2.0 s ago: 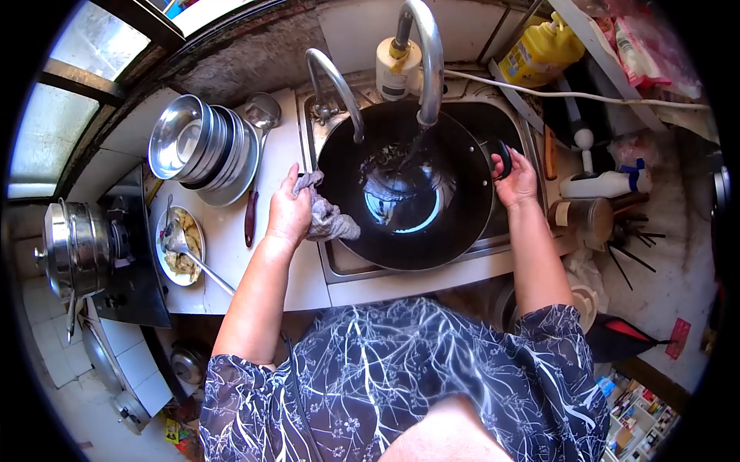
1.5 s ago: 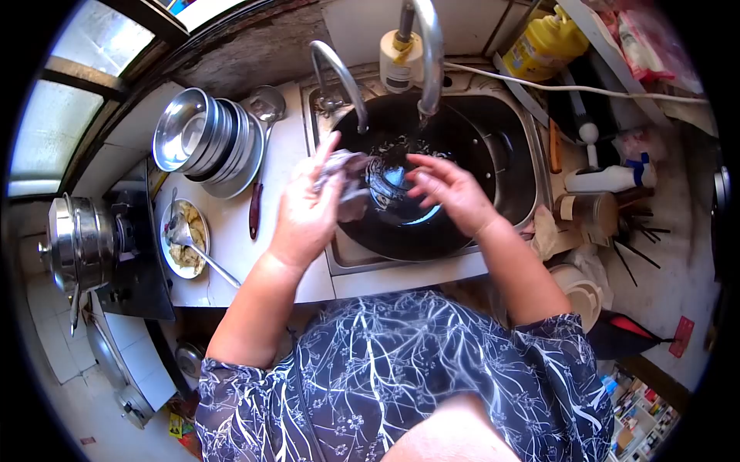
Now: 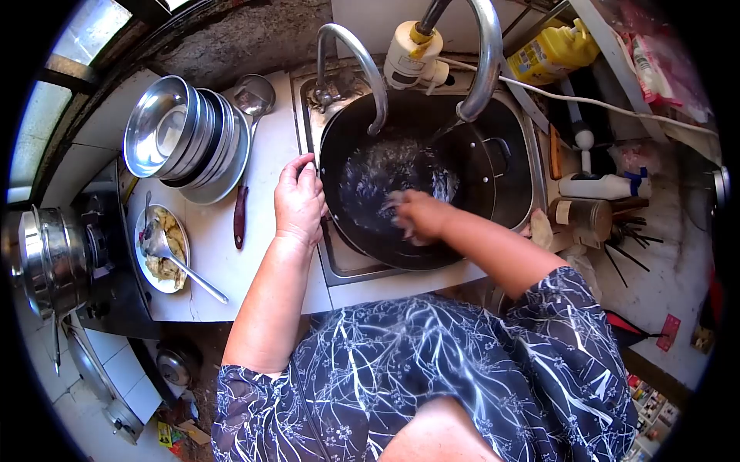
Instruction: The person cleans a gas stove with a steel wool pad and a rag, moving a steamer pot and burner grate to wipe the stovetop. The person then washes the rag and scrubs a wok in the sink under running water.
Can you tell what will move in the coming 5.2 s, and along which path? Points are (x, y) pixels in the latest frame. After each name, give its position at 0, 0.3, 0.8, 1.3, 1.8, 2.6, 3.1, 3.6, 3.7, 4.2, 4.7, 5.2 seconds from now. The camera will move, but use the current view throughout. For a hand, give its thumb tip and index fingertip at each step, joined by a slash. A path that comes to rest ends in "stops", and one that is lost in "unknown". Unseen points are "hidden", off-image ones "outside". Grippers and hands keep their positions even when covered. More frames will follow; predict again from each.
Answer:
gray cleaning rag: (405, 217) (385, 150) (386, 120) (462, 205) (397, 157) (404, 179) (430, 160) (382, 180) (379, 194) (388, 176) (365, 190) (363, 196)
right hand: (407, 224)/(400, 212) (393, 174)/(389, 163) (386, 118)/(393, 112) (459, 219)/(455, 209) (413, 165)/(417, 152) (452, 175)/(446, 167) (492, 153)/(487, 142) (396, 172)/(404, 155) (367, 171)/(371, 165) (410, 145)/(422, 121) (359, 176)/(363, 173) (349, 177)/(356, 173)

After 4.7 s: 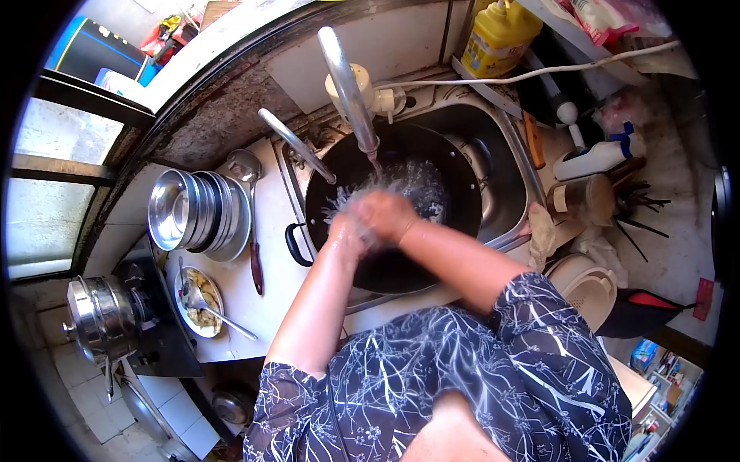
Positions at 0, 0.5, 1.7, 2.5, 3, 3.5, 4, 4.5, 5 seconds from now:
gray cleaning rag: (364, 222) (366, 226) (381, 198) (380, 196) (358, 221) (367, 232) (373, 179) (385, 188) (377, 181)
left hand: (349, 198)/(364, 196) (353, 203)/(366, 209) (358, 213)/(364, 211) (354, 213)/(360, 211) (357, 200)/(370, 201) (354, 206)/(364, 209) (359, 162)/(364, 153) (381, 185)/(369, 161) (393, 173)/(381, 176)
right hand: (353, 213)/(357, 208) (349, 213)/(355, 207) (389, 171)/(391, 151) (392, 166)/(400, 145) (346, 209)/(358, 209) (352, 220)/(355, 211) (368, 181)/(368, 162) (383, 159)/(366, 157) (380, 162)/(351, 172)

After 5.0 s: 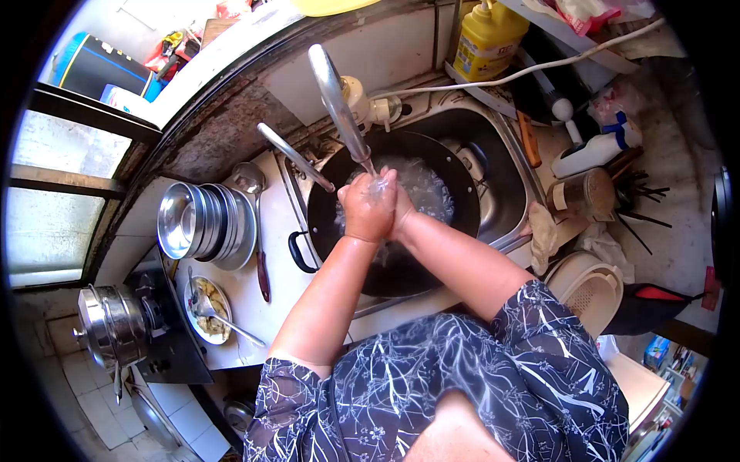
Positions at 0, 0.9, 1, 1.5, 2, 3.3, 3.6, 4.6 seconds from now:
black two-handled wok: (393, 213) (393, 213) (398, 214) (444, 213) (477, 209) (399, 207) stops
gray cleaning rag: (379, 187) (301, 266) (305, 268) (358, 285) (367, 287) (350, 217) (366, 186) (379, 196)
left hand: (394, 178)/(384, 182) (297, 243)/(292, 227) (301, 246)/(298, 229) (359, 264)/(369, 259) (375, 267)/(387, 268) (341, 200)/(328, 184) (361, 198)/(348, 185) (356, 210)/(361, 201)
right hand: (382, 168)/(354, 179) (477, 155)/(478, 143) (480, 148)/(480, 135) (472, 90)/(470, 84) (499, 77)/(496, 76) (361, 232)/(352, 200) (380, 176)/(370, 170) (387, 174)/(383, 173)

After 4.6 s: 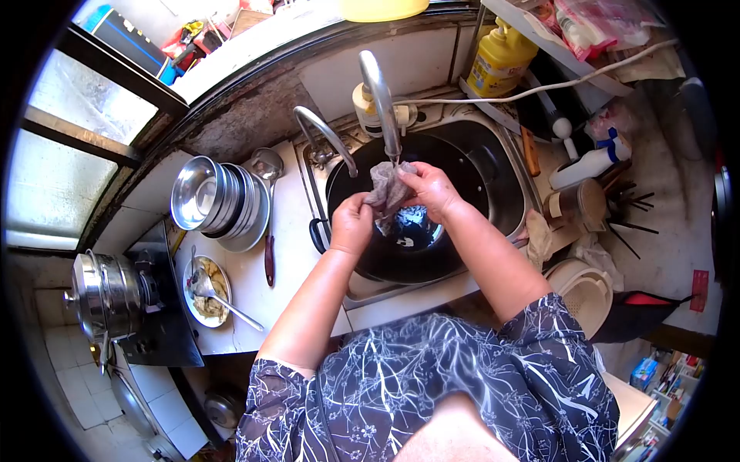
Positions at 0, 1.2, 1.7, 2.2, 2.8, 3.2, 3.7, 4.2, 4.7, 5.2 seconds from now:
gray cleaning rag: (390, 192) (375, 205) (379, 197) (389, 199) (404, 181) (378, 192) (394, 187) (398, 202) (394, 187) (391, 187)
left hand: (367, 203)/(373, 196) (349, 191)/(348, 187) (338, 193)/(337, 191) (386, 214)/(381, 203) (396, 209)/(400, 206) (388, 192)/(394, 197) (392, 194)/(393, 185) (406, 211)/(402, 206) (387, 200)/(387, 184) (399, 201)/(397, 190)
right hand: (400, 171)/(396, 171) (415, 173)/(410, 165) (419, 158)/(414, 159) (396, 195)/(389, 185) (437, 160)/(429, 148) (410, 196)/(388, 176) (399, 200)/(401, 195) (403, 193)/(391, 181) (405, 201)/(396, 175) (399, 185)/(403, 183)

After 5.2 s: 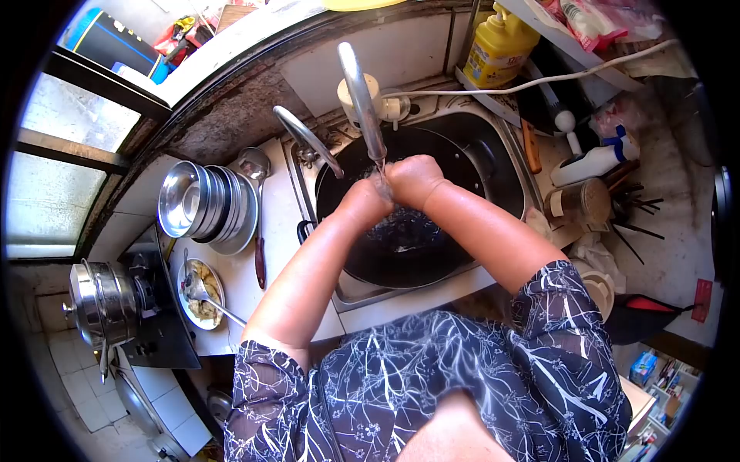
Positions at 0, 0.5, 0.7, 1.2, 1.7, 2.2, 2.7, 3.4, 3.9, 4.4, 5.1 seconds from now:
black two-handled wok: (399, 207) (399, 207) (399, 207) (400, 207) (395, 216) (415, 228) (389, 232) (461, 215) (412, 209) (392, 216) (395, 214)
gray cleaning rag: (383, 185) (400, 189) (387, 189) (302, 223) (288, 229) (308, 261) (272, 250) (362, 269) (309, 238) (305, 245) (308, 246)
left hand: (391, 199)/(389, 188) (390, 186)/(390, 178) (377, 203)/(373, 189) (312, 232)/(300, 222) (296, 223)/(294, 221) (317, 258)/(316, 251) (284, 247)/(281, 237) (365, 260)/(371, 261) (317, 238)/(318, 235) (315, 245)/(314, 236) (317, 245)/(305, 229)
right hand: (390, 183)/(394, 181) (391, 204)/(394, 196) (396, 202)/(391, 178) (485, 158)/(490, 152) (484, 157)/(481, 164) (513, 154)/(509, 143) (493, 166)/(490, 166) (494, 82)/(492, 79) (485, 122)/(482, 112) (422, 119)/(435, 105) (436, 113)/(449, 110)

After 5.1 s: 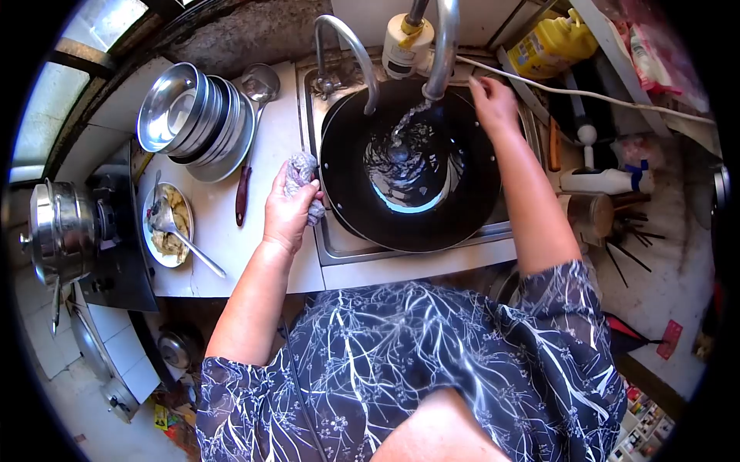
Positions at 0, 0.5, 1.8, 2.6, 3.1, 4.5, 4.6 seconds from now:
gray cleaning rag: (304, 182) (300, 178) (316, 182) (343, 203) (364, 234) (447, 177) (447, 159)
left hand: (316, 183)/(303, 164) (311, 179)/(303, 166) (325, 184)/(323, 178) (355, 215)/(339, 189) (360, 235)/(367, 212) (353, 199)/(346, 164) (315, 174)/(288, 148)
right hand: (470, 81)/(481, 83) (506, 119)/(506, 106) (519, 111)/(515, 101) (356, 205)/(367, 203) (387, 225)/(391, 218) (472, 133)/(466, 126) (455, 129)/(458, 108)

